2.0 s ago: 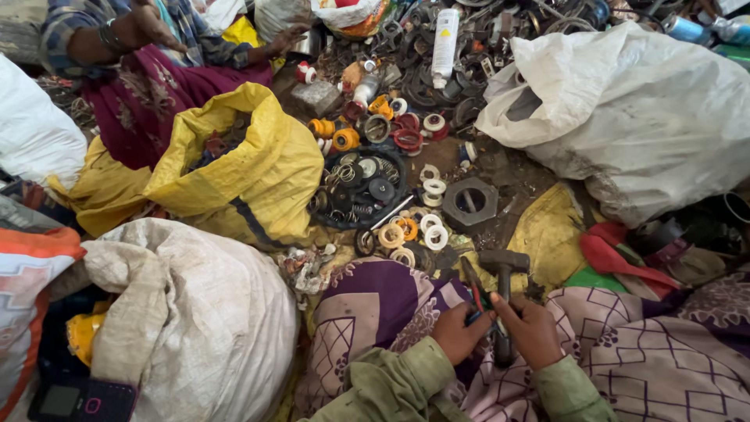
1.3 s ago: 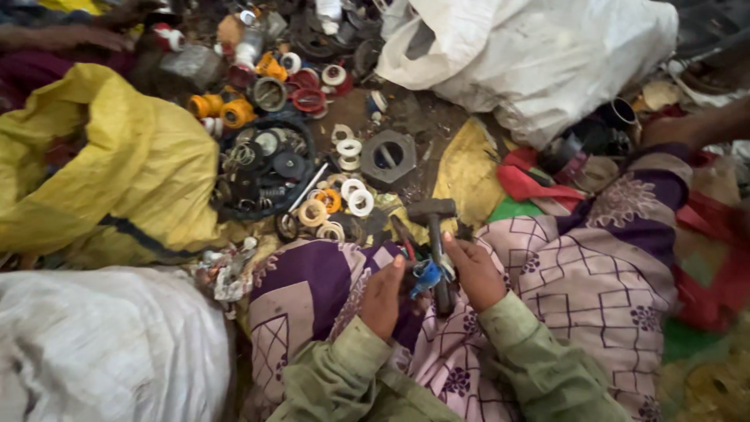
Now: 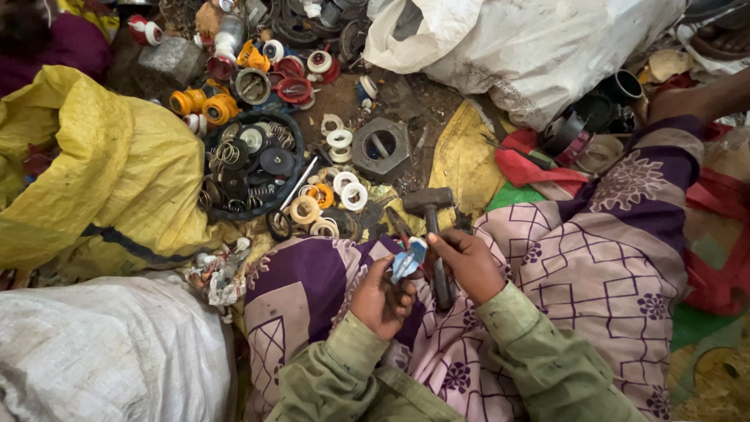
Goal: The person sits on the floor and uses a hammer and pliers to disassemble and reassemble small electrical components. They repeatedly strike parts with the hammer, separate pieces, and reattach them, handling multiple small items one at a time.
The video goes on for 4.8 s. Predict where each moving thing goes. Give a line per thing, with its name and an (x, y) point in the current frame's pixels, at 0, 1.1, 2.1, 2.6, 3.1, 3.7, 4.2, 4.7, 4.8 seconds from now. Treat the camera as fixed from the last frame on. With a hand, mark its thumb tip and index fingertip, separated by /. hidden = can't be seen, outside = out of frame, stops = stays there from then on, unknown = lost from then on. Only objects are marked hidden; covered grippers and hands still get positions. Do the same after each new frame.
small blue and white plastic component: (408, 260) (418, 264) (382, 170) (380, 164) (388, 158) (382, 153) (379, 154) (383, 163) (383, 164)
left hand: (385, 256)/(411, 268) (395, 256)/(416, 271) (370, 169)/(386, 181) (381, 168)/(366, 155) (389, 167)/(381, 151) (386, 161)/(375, 148) (387, 168)/(371, 153) (377, 173)/(378, 156) (374, 173)/(379, 155)
right hand: (432, 239)/(429, 253) (433, 237)/(428, 249) (432, 249)/(449, 243) (453, 224)/(445, 229) (447, 226)/(433, 238) (445, 227)/(433, 237) stops

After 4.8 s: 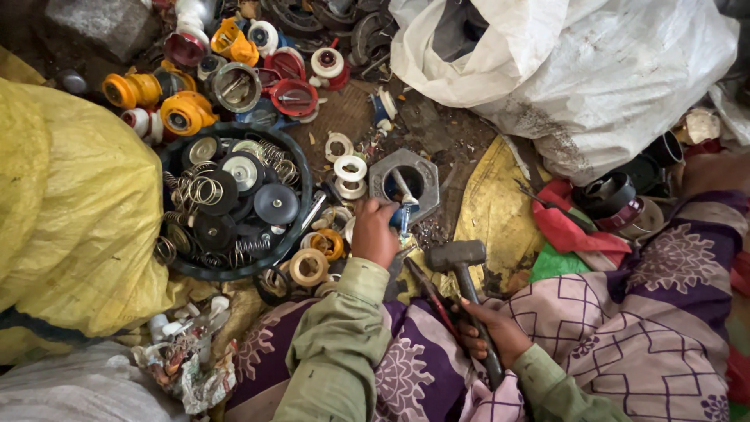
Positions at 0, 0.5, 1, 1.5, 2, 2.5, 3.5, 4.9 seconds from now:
small steel sledge hammer: (468, 290) (477, 277) (470, 232) (485, 257) (509, 291) (509, 290) (509, 289) (490, 283)
small blue and white plastic component: (402, 217) (402, 213) (400, 218) (404, 213) (401, 212) (397, 212) (406, 206) (388, 206)
left hand: (389, 227)/(397, 205) (386, 225)/(395, 202) (387, 226)/(390, 212) (404, 230)/(394, 206) (393, 227)/(396, 203) (385, 226)/(389, 197) (415, 226)/(407, 212) (365, 269)/(359, 268)
right hand: (467, 300)/(455, 312) (466, 313)/(467, 302) (453, 263)/(475, 232) (475, 285)/(481, 280) (486, 305)/(490, 319) (488, 303)/(491, 319) (486, 303)/(491, 318) (464, 291)/(464, 299)

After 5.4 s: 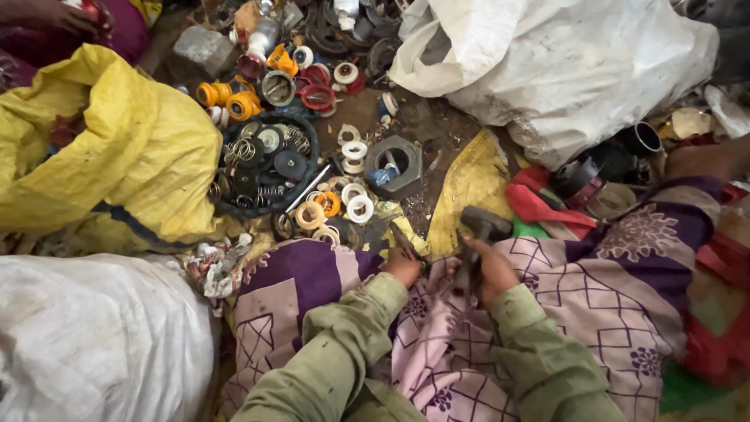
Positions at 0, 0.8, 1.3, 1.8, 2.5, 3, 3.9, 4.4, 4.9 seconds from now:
red-handled pliers: (404, 246) (320, 247) (371, 248) (404, 224) (379, 214) (378, 212) (377, 214) (369, 207) (381, 179)
small blue and white plastic component: (383, 175) (383, 175) (383, 175) (383, 175) (372, 174) (384, 176) (385, 175) (367, 174) (395, 148)
left hand: (418, 266)/(409, 262) (330, 238)/(327, 239) (374, 238)/(380, 230) (425, 226)/(407, 223) (394, 223)/(382, 218) (390, 231)/(375, 219) (401, 222)/(380, 209) (392, 208)/(360, 204) (399, 204)/(369, 178)
right hand: (469, 242)/(460, 250) (457, 262)/(480, 250) (452, 259)/(465, 248) (447, 262)/(479, 242) (439, 263)/(466, 246) (434, 265)/(479, 244) stops

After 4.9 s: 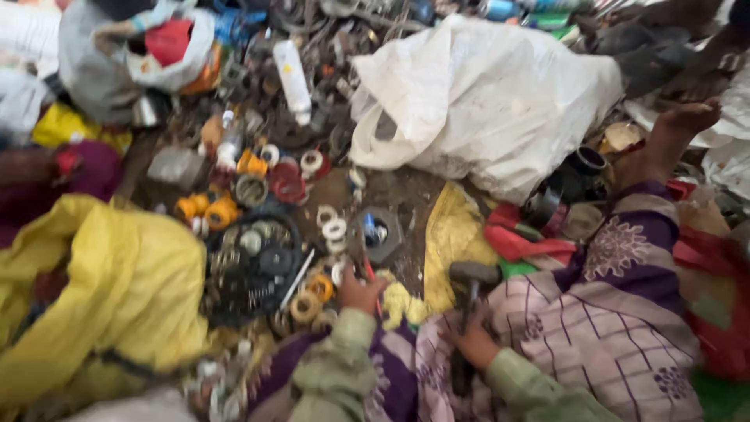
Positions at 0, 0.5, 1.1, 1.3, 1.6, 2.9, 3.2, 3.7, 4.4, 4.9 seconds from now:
small steel sledge hammer: (471, 300) (470, 302) (457, 306) (466, 301) (478, 300) (361, 193) (394, 235) (399, 240) (421, 268) (471, 302)
red-handled pliers: (364, 261) (376, 266) (396, 256) (390, 257) (389, 255) (390, 258) (394, 258) (387, 258) (392, 261) (382, 259)
small blue and white plastic component: (373, 229) (374, 233) (391, 230) (383, 234) (379, 233) (384, 231) (388, 232) (384, 232) (388, 233) (381, 228)
left hand: (387, 282)/(354, 262) (400, 276)/(385, 268) (412, 281)/(392, 265) (408, 270)/(404, 275) (408, 273)/(401, 273) (409, 279)/(401, 277) (412, 280)/(405, 279) (402, 283)/(401, 293) (405, 283)/(406, 293) (395, 282)/(396, 290)
right hand: (441, 335)/(482, 302) (462, 328)/(469, 326) (463, 318)/(462, 325) (485, 308)/(472, 318) (486, 325)/(492, 320) (387, 229)/(399, 212) (410, 258)/(426, 264) (422, 266)/(441, 274) (438, 290)/(463, 307) (485, 327)/(500, 343)

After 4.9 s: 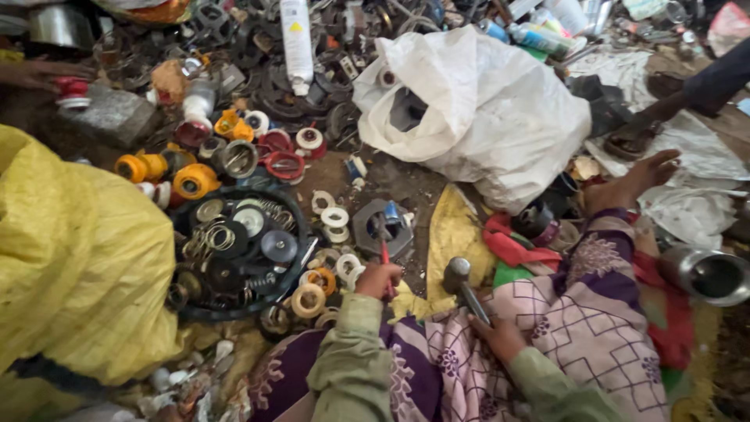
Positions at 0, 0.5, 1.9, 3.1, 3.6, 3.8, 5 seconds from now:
small steel sledge hammer: (469, 297) (466, 292) (454, 288) (532, 317) stops
red-handled pliers: (383, 249) (379, 251) (375, 334) (486, 383) (501, 385) (495, 387) (475, 392)
small blue and white plastic component: (394, 216) (390, 225) (393, 264) (511, 314) (543, 320) (512, 307) (502, 316)
left hand: (398, 274)/(394, 282) (392, 275)/(382, 270) (403, 369)/(385, 333) outside/(483, 376) outside/(510, 392) outside/(489, 370) outside/(470, 377)
right hand: (472, 320)/(479, 335) (469, 314)/(478, 339) (457, 320)/(461, 311) (529, 299)/(530, 329) (561, 335)/(566, 332) (550, 299)/(527, 336) (519, 318)/(515, 332)

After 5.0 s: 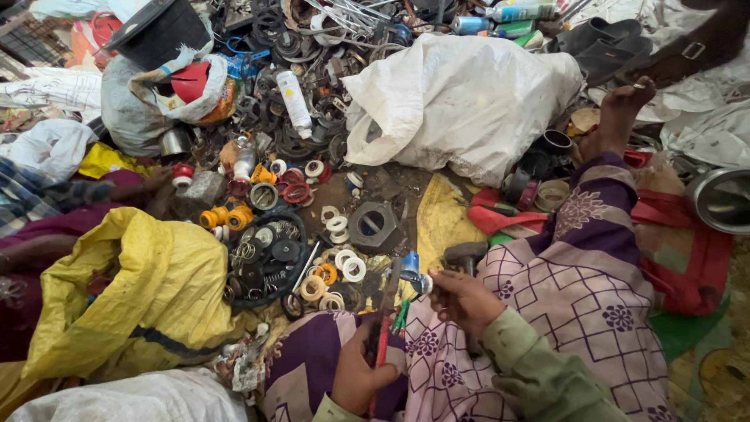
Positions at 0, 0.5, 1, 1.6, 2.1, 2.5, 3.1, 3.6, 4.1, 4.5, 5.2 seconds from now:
red-handled pliers: (384, 328) (369, 319) (374, 324) (369, 325) (373, 328) (369, 330) (372, 331) (364, 325) (387, 333) (373, 332) (361, 335)
small blue and white plastic component: (412, 271) (399, 261) (408, 264) (402, 267) (406, 270) (398, 270) (406, 270) (401, 270) (428, 283) (416, 280) (403, 287)
left hand: (394, 369)/(389, 320) (380, 362)/(382, 327) (385, 369)/(387, 323) (380, 373)/(379, 322) (379, 380)/(379, 327) (379, 381)/(375, 326) (379, 382)/(384, 330) (366, 384)/(368, 324) (387, 390)/(384, 330) (369, 398)/(379, 335) (363, 394)/(359, 335)
right hand: (434, 272)/(434, 284) (442, 266)/(438, 275) (432, 272)/(432, 293) (443, 269)/(429, 279) (435, 275)/(434, 274) (438, 276)/(430, 279) (435, 272)/(438, 293) (448, 266)/(443, 279) (441, 267)/(437, 289) (432, 301)/(446, 289) (435, 305)/(424, 322)

